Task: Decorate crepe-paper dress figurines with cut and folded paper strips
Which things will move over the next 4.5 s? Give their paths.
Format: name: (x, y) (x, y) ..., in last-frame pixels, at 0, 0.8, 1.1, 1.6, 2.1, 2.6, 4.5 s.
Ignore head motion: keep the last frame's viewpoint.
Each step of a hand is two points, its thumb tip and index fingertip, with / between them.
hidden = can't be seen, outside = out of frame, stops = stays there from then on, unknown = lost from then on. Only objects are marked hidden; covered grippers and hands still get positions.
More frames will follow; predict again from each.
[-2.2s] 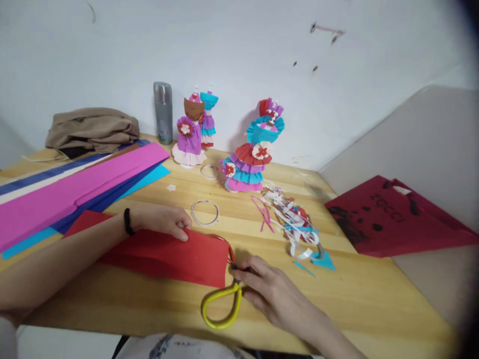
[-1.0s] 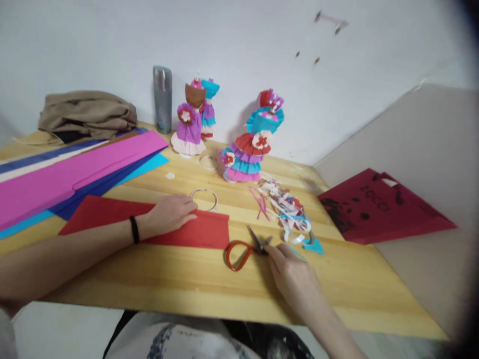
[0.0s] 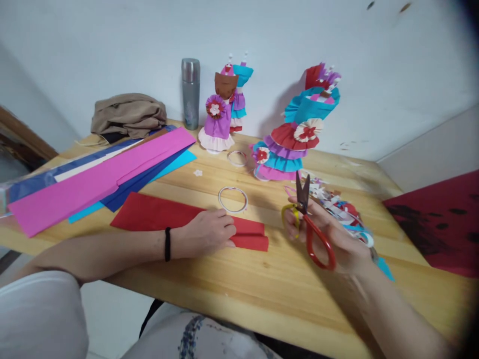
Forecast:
red crepe paper sheet: (183, 217) (183, 217) (183, 217) (199, 230) (251, 228) (249, 249) (211, 202)
scissors with red and yellow handles: (304, 214) (306, 223) (269, 225) (275, 233) (289, 245) (294, 287) (286, 222)
left hand: (234, 245)/(223, 238) (235, 235)/(227, 233) (211, 209)/(205, 210) (201, 209)/(198, 214) (236, 194)/(227, 200) (250, 222)/(264, 231) (208, 211)/(228, 202)
right hand: (324, 227)/(288, 202) (308, 231)/(284, 214) (264, 230)/(264, 220) (260, 237)/(265, 226) (266, 246)/(276, 230) (264, 275)/(269, 264) (282, 224)/(275, 218)

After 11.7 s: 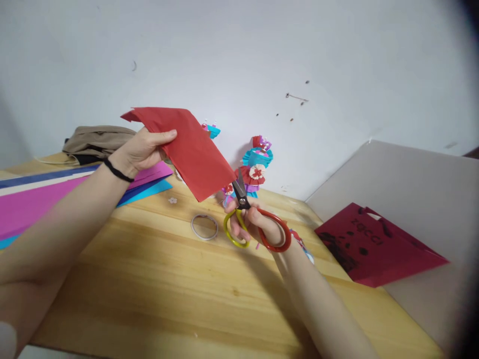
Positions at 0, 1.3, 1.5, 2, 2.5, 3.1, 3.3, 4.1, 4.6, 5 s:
red crepe paper sheet: (189, 148) (182, 151) (185, 156) (188, 157) (189, 157) (189, 159) (191, 161) (191, 163) (195, 164) (196, 163)
scissors with red and yellow handles: (247, 210) (234, 218) (234, 218) (236, 217) (235, 216) (237, 217) (237, 216) (240, 214) (244, 212) (247, 209)
left hand: (181, 131)/(187, 121) (181, 138)/(189, 123) (186, 143)/(194, 131) (188, 145)/(195, 135) (192, 148)/(201, 136) (191, 148)/(200, 137) (192, 150)/(199, 141) (191, 149)/(195, 142) (193, 149)/(195, 140) (194, 152)/(197, 147)
right hand: (250, 210)/(228, 213) (239, 213)/(219, 225) (240, 215)/(218, 225) (239, 212)/(223, 225) (237, 217)/(221, 223) (245, 215)/(220, 223) (244, 213)/(220, 221) (240, 211)/(220, 220) (245, 214)/(222, 218) (254, 216)/(231, 221)

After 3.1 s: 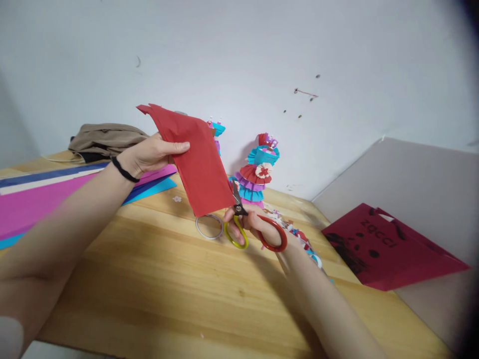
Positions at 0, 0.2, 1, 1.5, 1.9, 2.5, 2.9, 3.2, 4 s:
red crepe paper sheet: (195, 157) (196, 159) (196, 160) (200, 162) (201, 161) (208, 165) (213, 168) (213, 167) (216, 173)
scissors with red and yellow handles: (243, 217) (244, 217) (247, 214) (250, 212) (255, 209) (260, 210) (262, 208) stops
left hand: (197, 146)/(205, 133) (197, 148)/(204, 138) (197, 146)/(200, 140) (198, 146)/(200, 137) (199, 150)/(202, 144) (207, 151)/(207, 149) (214, 153)/(217, 148) (214, 152)/(215, 154) (217, 161)/(221, 160)
right hand: (252, 215)/(226, 222) (251, 213)/(226, 221) (247, 211)/(225, 220) (253, 214)/(228, 218) (262, 217)/(238, 221) (264, 215)/(248, 210) (269, 211)/(249, 209) (272, 205)/(248, 210) (270, 205)/(247, 209)

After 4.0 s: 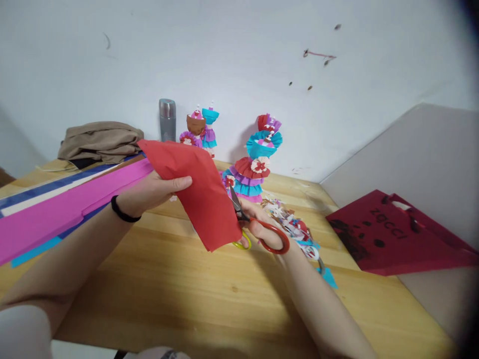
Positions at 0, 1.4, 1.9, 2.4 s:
left hand: (195, 177)/(202, 170) (203, 186)/(211, 173) (205, 188)/(213, 177) (205, 189)/(213, 178)

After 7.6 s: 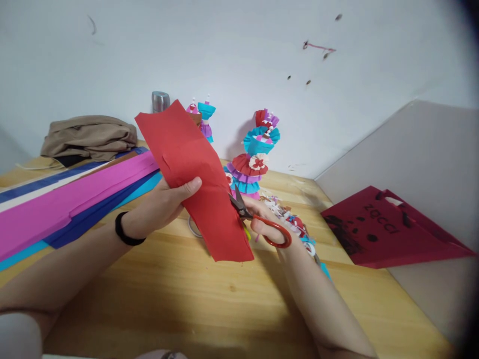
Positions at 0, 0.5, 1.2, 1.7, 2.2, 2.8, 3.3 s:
right hand: (251, 225)/(232, 218) (249, 220)/(221, 205) (256, 227)/(237, 220) (254, 223)/(229, 213) (253, 222)/(225, 208) (250, 221)/(223, 202) (248, 223)/(234, 219)

